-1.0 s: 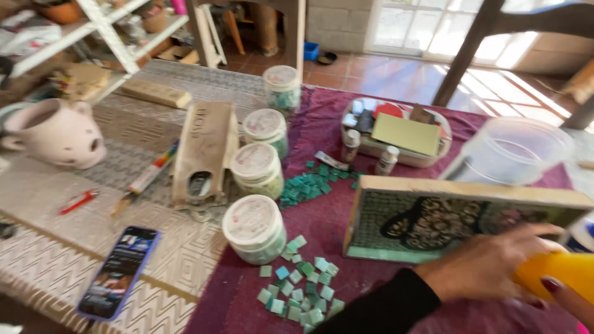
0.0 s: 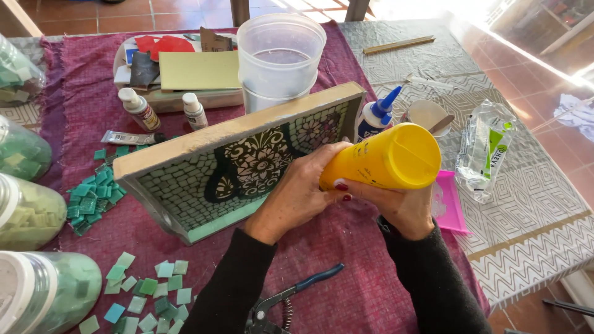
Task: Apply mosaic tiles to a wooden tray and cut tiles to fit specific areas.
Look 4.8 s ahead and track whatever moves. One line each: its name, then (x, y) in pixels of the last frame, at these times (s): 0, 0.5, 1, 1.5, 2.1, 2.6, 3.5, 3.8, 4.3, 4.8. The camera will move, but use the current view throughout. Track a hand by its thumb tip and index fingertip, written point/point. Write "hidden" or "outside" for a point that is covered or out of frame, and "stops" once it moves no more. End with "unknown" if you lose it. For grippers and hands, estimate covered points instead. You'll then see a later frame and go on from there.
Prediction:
left hand: (348, 196)/(353, 145) (343, 191)/(350, 150) (343, 183)/(350, 154) (341, 183)/(348, 159) (341, 182)/(347, 160) (342, 185)/(352, 155) (347, 185)/(355, 153) (346, 185)/(354, 152) (343, 185)/(353, 155) (348, 182)/(356, 153)
right hand: (348, 191)/(369, 150) (344, 186)/(364, 153) (340, 183)/(364, 156) (337, 186)/(357, 165) (330, 188)/(358, 161) (334, 190)/(368, 159) (339, 189)/(379, 155) stops

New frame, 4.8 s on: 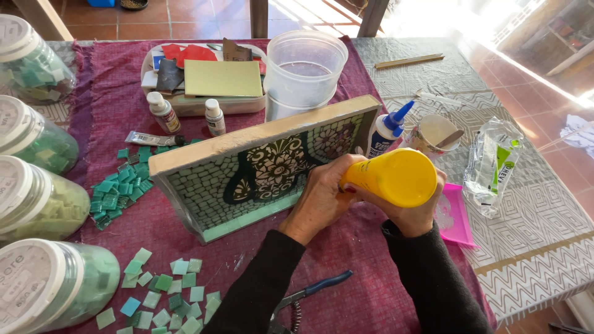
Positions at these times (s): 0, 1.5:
yellow glue bottle: (391, 177) (395, 272)
left hand: (361, 190)/(370, 161) (268, 316)/outside
right hand: (347, 196)/(390, 162) (426, 310)/(443, 275)

